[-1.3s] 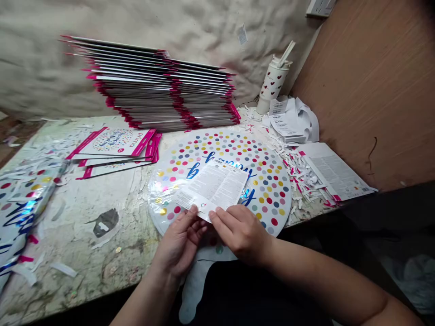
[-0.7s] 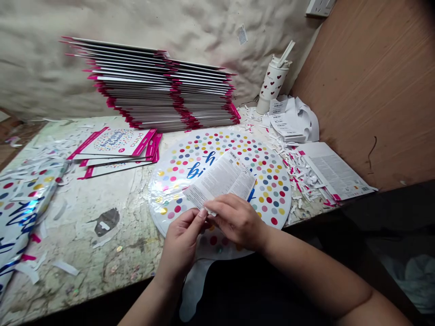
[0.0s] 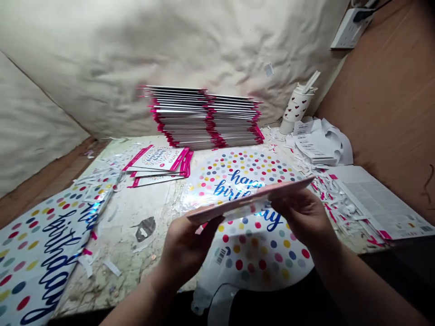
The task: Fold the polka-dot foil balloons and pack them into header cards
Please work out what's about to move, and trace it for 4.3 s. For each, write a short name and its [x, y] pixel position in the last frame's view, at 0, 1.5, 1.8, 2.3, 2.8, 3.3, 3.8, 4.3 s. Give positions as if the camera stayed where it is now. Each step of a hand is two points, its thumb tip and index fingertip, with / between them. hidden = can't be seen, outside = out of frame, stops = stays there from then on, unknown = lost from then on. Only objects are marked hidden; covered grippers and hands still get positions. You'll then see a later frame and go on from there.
pink and white header card: [250, 200] [166, 158] stops
polka-dot foil balloon: [246, 208] [246, 197] [244, 202] [241, 201] [236, 173] [236, 179] [231, 180] [218, 177]
left hand: [215, 225]/[219, 206] [202, 236]/[217, 224] [200, 232]/[215, 220] [190, 229]/[205, 217] [217, 204]/[213, 189] [217, 219]/[213, 197] [261, 213]/[249, 191] unknown
right hand: [275, 202]/[271, 190] [263, 236]/[261, 240] [281, 266]/[261, 253] [311, 212]/[298, 203] [286, 164]/[295, 166] [256, 207]/[256, 185] [283, 183]/[293, 171] [211, 213]/[191, 196]

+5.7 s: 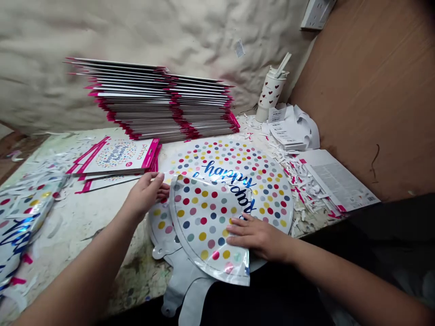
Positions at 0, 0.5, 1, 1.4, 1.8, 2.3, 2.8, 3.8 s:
polka-dot foil balloon: [211, 222] [213, 221] [212, 221] [207, 217] [204, 207] [203, 208] [217, 216] [230, 211]
left hand: [165, 173]/[166, 178] [175, 170]/[175, 163] [236, 202]/[238, 186] [210, 218]/[218, 198] [206, 237]/[209, 210] [219, 249]/[218, 216] [206, 237]/[220, 216] [222, 215]/[211, 222]
right hand: [242, 250]/[228, 244] [243, 245]/[226, 240] [256, 225]/[244, 227] [245, 204]/[247, 213] [232, 185]/[237, 193] [228, 218]/[229, 190] [245, 228]/[246, 197] [240, 196]/[239, 189]

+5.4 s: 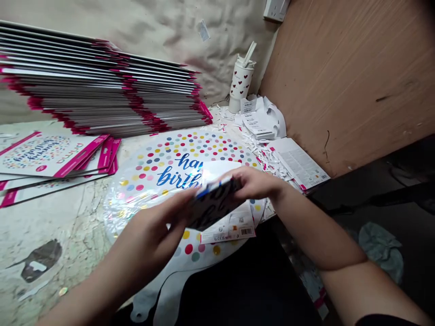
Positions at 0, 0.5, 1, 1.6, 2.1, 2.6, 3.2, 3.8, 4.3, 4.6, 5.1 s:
pink and white header card: [298, 164] [220, 199] [196, 239] [193, 252] [194, 246] [202, 212] [214, 226] [214, 224] [184, 215] [195, 209] [194, 201]
polka-dot foil balloon: [212, 204] [268, 213] [234, 184] [237, 198] hidden hidden hidden hidden hidden hidden hidden
left hand: [183, 215]/[191, 192] [207, 211]/[207, 194] [200, 224]/[203, 227] [217, 208]/[217, 208] [212, 205]/[214, 205] [192, 195]/[177, 163] [191, 212]/[190, 240] [192, 213]/[194, 243] unknown
right hand: [231, 196]/[219, 176] [278, 204]/[270, 200] [241, 182]/[240, 179] [239, 204]/[236, 198] [219, 205]/[218, 204] [216, 197]/[211, 170] [196, 207]/[195, 211] [221, 191]/[213, 192] [205, 223]/[187, 214] [222, 238]/[211, 232] [219, 229]/[217, 227]

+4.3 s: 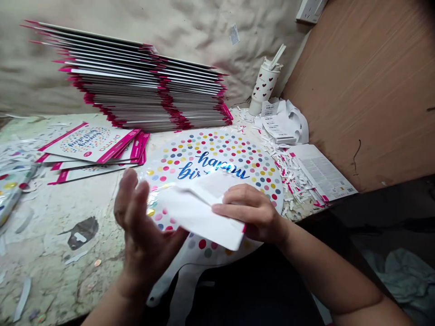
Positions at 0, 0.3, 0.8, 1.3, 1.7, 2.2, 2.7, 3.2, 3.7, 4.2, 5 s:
pink and white header card: [207, 208] [214, 205] [213, 197] [213, 196] [206, 192] [210, 193] [236, 205] [81, 146] [89, 144] stops
polka-dot foil balloon: [211, 175] [211, 175] [211, 175] [211, 175] [211, 175] [211, 175] [211, 175] [211, 175] [211, 175] [211, 175] [211, 191]
right hand: [228, 219]/[212, 208] [238, 237]/[228, 229] [235, 228]/[233, 225] [229, 223]/[215, 211] [212, 232]/[203, 221] [212, 218]/[207, 221] [246, 215]/[237, 205] [225, 197]/[219, 186] [233, 216]/[225, 212] [231, 240]/[221, 231] [222, 234]/[221, 240]

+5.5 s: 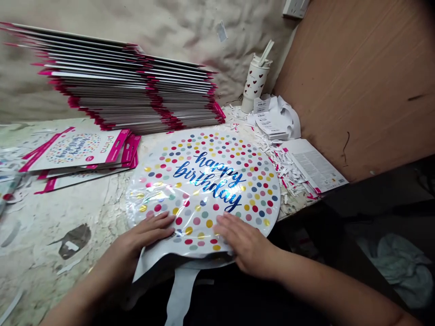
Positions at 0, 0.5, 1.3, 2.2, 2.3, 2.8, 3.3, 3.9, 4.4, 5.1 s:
polka-dot foil balloon: [205, 187] [204, 177] [198, 166] [170, 168] [167, 169] [176, 161] [188, 196] [197, 206] [197, 212] [208, 211]
left hand: [162, 246]/[175, 232] [144, 196]/[151, 196] [200, 202]/[191, 181] unknown
right hand: [240, 245]/[218, 226] [265, 170]/[262, 174] [224, 183]/[226, 167] [164, 210]/[139, 193] [171, 202]/[150, 187] [170, 183]/[163, 183] [221, 214]/[211, 216] [240, 195]/[229, 175] [230, 174]/[228, 181] [236, 166]/[232, 167]

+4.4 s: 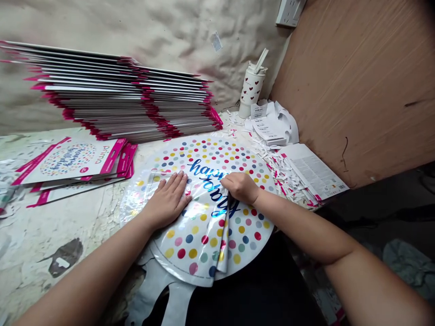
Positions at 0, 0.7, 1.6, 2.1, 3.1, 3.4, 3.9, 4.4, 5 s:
polka-dot foil balloon: [194, 224] [205, 223] [197, 228] [193, 223] [173, 221] [169, 221] [172, 221] [222, 239] [212, 205]
left hand: [191, 196]/[188, 176] [213, 184]/[204, 186] [205, 182]/[201, 184] [221, 210]/[224, 188] [135, 213]/[143, 189] [203, 258]/[199, 224] [199, 256]/[197, 222] [200, 242]/[218, 227] [202, 209]/[192, 222]
right hand: [228, 184]/[226, 190] [233, 175]/[229, 176] [235, 217]/[228, 214] [236, 220]/[228, 220] [212, 183]/[216, 191] [207, 186]/[208, 182] [218, 213]/[207, 207] [237, 229]/[230, 206] [223, 191]/[223, 185]

